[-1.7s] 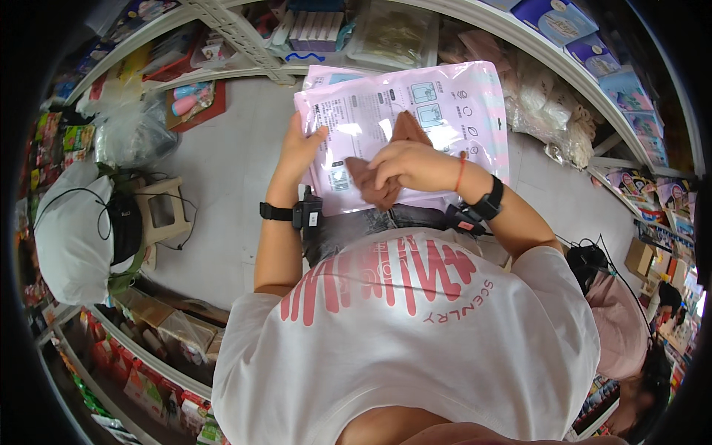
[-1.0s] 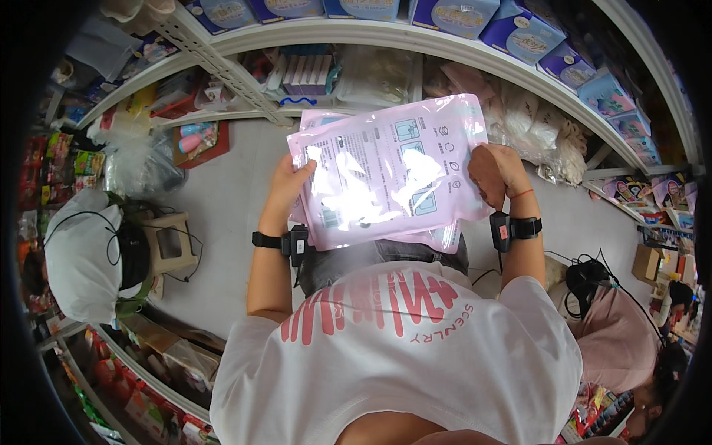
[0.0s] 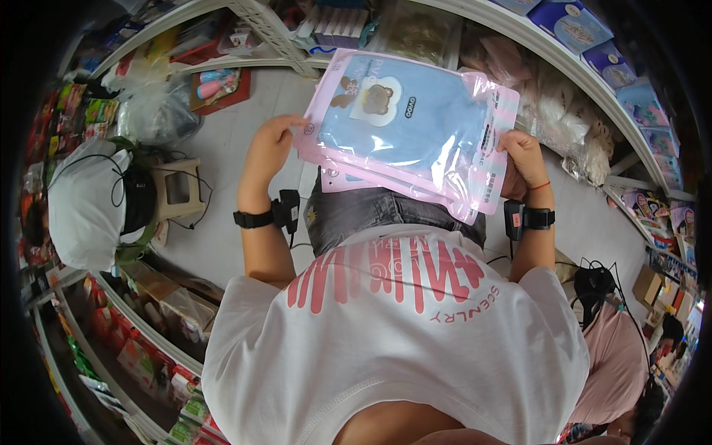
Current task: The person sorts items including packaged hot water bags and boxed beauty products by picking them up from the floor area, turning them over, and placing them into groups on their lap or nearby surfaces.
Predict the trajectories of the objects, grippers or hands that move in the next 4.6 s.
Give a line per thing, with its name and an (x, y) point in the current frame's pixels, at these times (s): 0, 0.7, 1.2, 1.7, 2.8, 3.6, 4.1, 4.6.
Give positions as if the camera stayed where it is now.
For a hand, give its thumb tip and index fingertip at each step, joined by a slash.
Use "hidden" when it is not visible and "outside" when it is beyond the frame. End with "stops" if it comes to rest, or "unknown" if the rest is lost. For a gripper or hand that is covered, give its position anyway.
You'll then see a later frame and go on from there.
brown cloth: (512, 178) (492, 180) (457, 156) (433, 95) (432, 93) (506, 92) (380, 185) (444, 124)
blue hot water bag in pink package: (406, 128) (382, 127) (338, 146) (340, 142) hidden (344, 142) (357, 74) (357, 74)
packaged green monster hot water bag: (417, 36) (417, 36) (417, 36) (417, 36) (412, 35) (445, 28) (370, 135) (330, 147)
left hand: (292, 132)/(303, 121) (305, 150)/(285, 115) (362, 170)/(359, 113) (343, 160)/(359, 119) unknown
right hand: (505, 141)/(500, 148) (465, 142)/(474, 150) (432, 124)/(427, 122) (429, 73)/(435, 67) (422, 74)/(427, 69) (506, 43)/(510, 50) (343, 152)/(344, 150) (442, 79)/(442, 78)

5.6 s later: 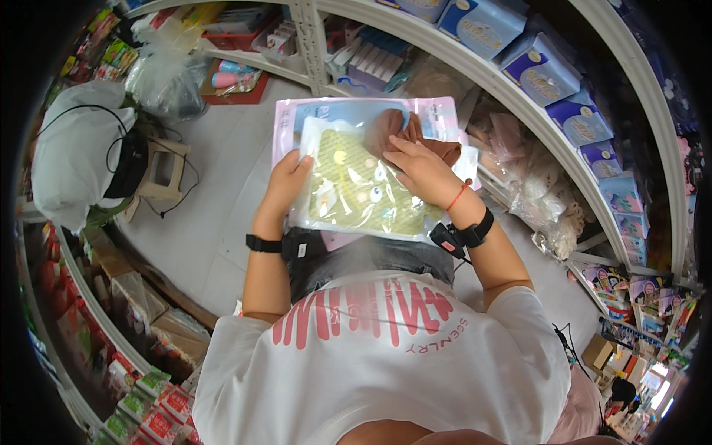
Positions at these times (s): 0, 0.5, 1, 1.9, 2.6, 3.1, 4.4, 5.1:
brown cloth: (409, 136) (423, 175) (489, 226) hidden (480, 191) (480, 225) (477, 203) (490, 217)
packaged green monster hot water bag: (373, 181) (380, 194) (391, 196) (407, 196) (384, 189) (398, 141) (390, 162) (395, 163)
left hand: (309, 160)/(312, 160) (313, 157)/(316, 163) (309, 151)/(312, 140) (325, 176)/(332, 168) (289, 149)/(292, 147) (293, 150)/(299, 154) (317, 180)/(313, 173) (312, 171)/(314, 162)
right hand: (398, 180)/(382, 161) (440, 193)/(434, 191) (484, 201)/(490, 201) (505, 171)/(498, 169) (493, 184)/(495, 153) (488, 176)/(484, 172) (477, 169)/(481, 160) (491, 180)/(490, 180)

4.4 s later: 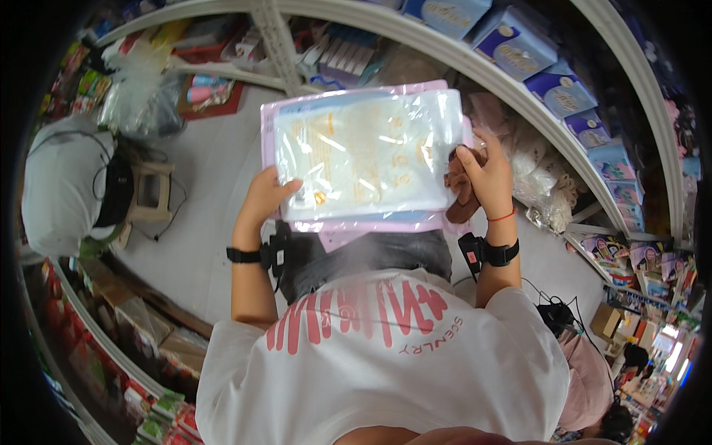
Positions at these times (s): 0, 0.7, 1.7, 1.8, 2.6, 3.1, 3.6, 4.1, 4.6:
brown cloth: (462, 186) (476, 199) (482, 183) (480, 187) (448, 227) (433, 175) (405, 147) (403, 163) (411, 156)
packaged green monster hot water bag: (367, 156) (373, 156) (357, 156) (359, 154) (347, 161) (329, 161) (327, 162) (324, 163) (318, 162)
left hand: (298, 184)/(293, 178) (291, 177)/(292, 166) (290, 161)/(255, 139) (294, 162)/(258, 138) (284, 184)/(270, 141) (336, 195)/(313, 150) unknown
right hand: (457, 152)/(460, 142) (472, 161)/(472, 161) (486, 148)/(496, 141) (481, 151)/(490, 143) (427, 200)/(420, 202) (429, 150)/(425, 143) (407, 128)/(412, 119) (404, 145)/(406, 142) (412, 144)/(412, 142)

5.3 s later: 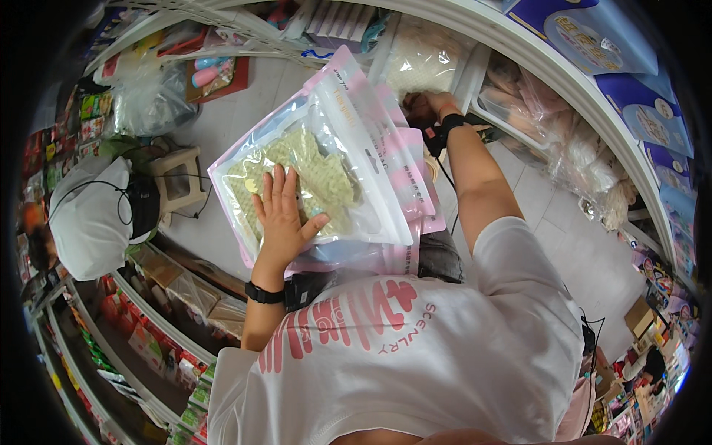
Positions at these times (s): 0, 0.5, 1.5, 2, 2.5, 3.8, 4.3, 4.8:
brown cloth: (418, 110) (426, 107) (424, 108) (480, 93) (556, 195) (475, 213) (481, 211) (528, 183)
packaged green monster hot water bag: hidden hidden hidden (316, 171) (312, 172) (392, 197) hidden hidden
packaged cream hot water bag: (425, 61) (426, 58) (428, 59) (435, 73) (491, 181) (242, 325) (271, 302) (274, 301)
packaged green bear hot water bag: hidden hidden hidden hidden hidden (394, 212) (443, 156) hidden
right hand: (418, 93)/(421, 101) (418, 94)/(416, 97) (410, 106)/(411, 104) (460, 100)/(467, 99) (534, 172)/(542, 157) (465, 164)/(469, 167) (461, 173)/(461, 148) (534, 146)/(548, 128)

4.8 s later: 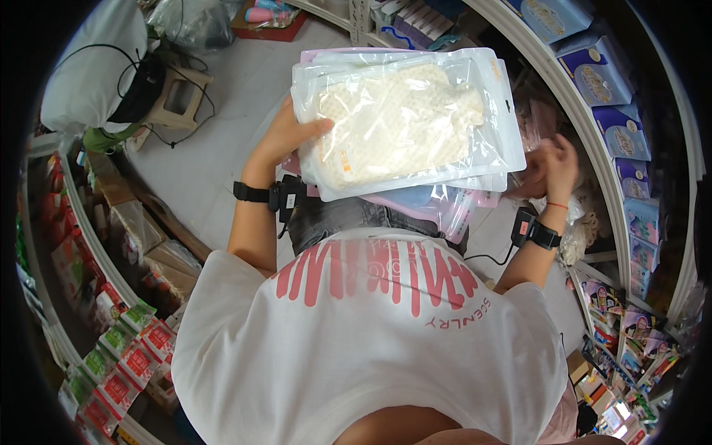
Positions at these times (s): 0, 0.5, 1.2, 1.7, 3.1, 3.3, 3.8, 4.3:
brown cloth: (532, 176) (430, 89) (508, 157) (496, 164) (424, 162) (497, 163) (507, 169) (537, 163)
packaged cream hot water bag: (403, 122) (390, 130) (396, 127) (396, 131) (411, 117) (410, 121) (424, 111) (456, 106)
left hand: (331, 120)/(322, 92) (335, 125)/(321, 84) (311, 104)/(304, 90) (331, 119)/(330, 106) (330, 152)/(334, 140) (336, 150)/(336, 136) (334, 134)/(352, 114) (330, 85)/(341, 76)
right hand: (544, 147)/(553, 141) (406, 144)/(400, 101) (540, 152)/(531, 138) (495, 142)/(499, 129) (428, 159)/(420, 162) (520, 151)/(513, 135) (516, 137)/(520, 104) (542, 140)/(544, 129)

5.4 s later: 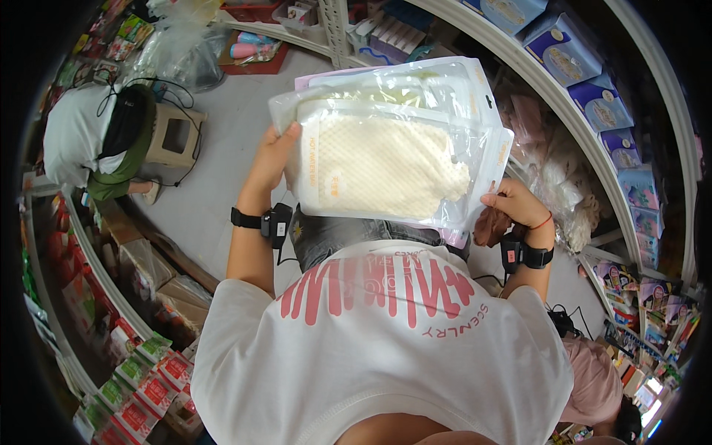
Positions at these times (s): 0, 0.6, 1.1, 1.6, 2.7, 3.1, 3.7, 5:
brown cloth: (492, 224) (500, 213) (530, 167) (410, 119) (501, 111) (553, 123) (476, 118) (430, 171)
packaged cream hot water bag: (389, 165) (397, 165) (392, 206) stops
packaged green bear hot water bag: (373, 98) (283, 77) (397, 143) (381, 145) (399, 140) (417, 90) (390, 142) (400, 136)
left hand: (296, 124)/(301, 119) (235, 102)/(253, 86) (322, 123)/(323, 113) (319, 120)/(320, 114) (327, 132)/(331, 120) (300, 113)/(301, 96) (313, 176)/(335, 176) (318, 170)/(334, 149)
right hand: (485, 199)/(483, 200) (501, 182)/(502, 181) (550, 140)/(554, 142) (390, 158)/(386, 115) (495, 123)/(495, 112) (549, 116)/(557, 100) (468, 129)/(481, 92) (438, 163)/(431, 165)

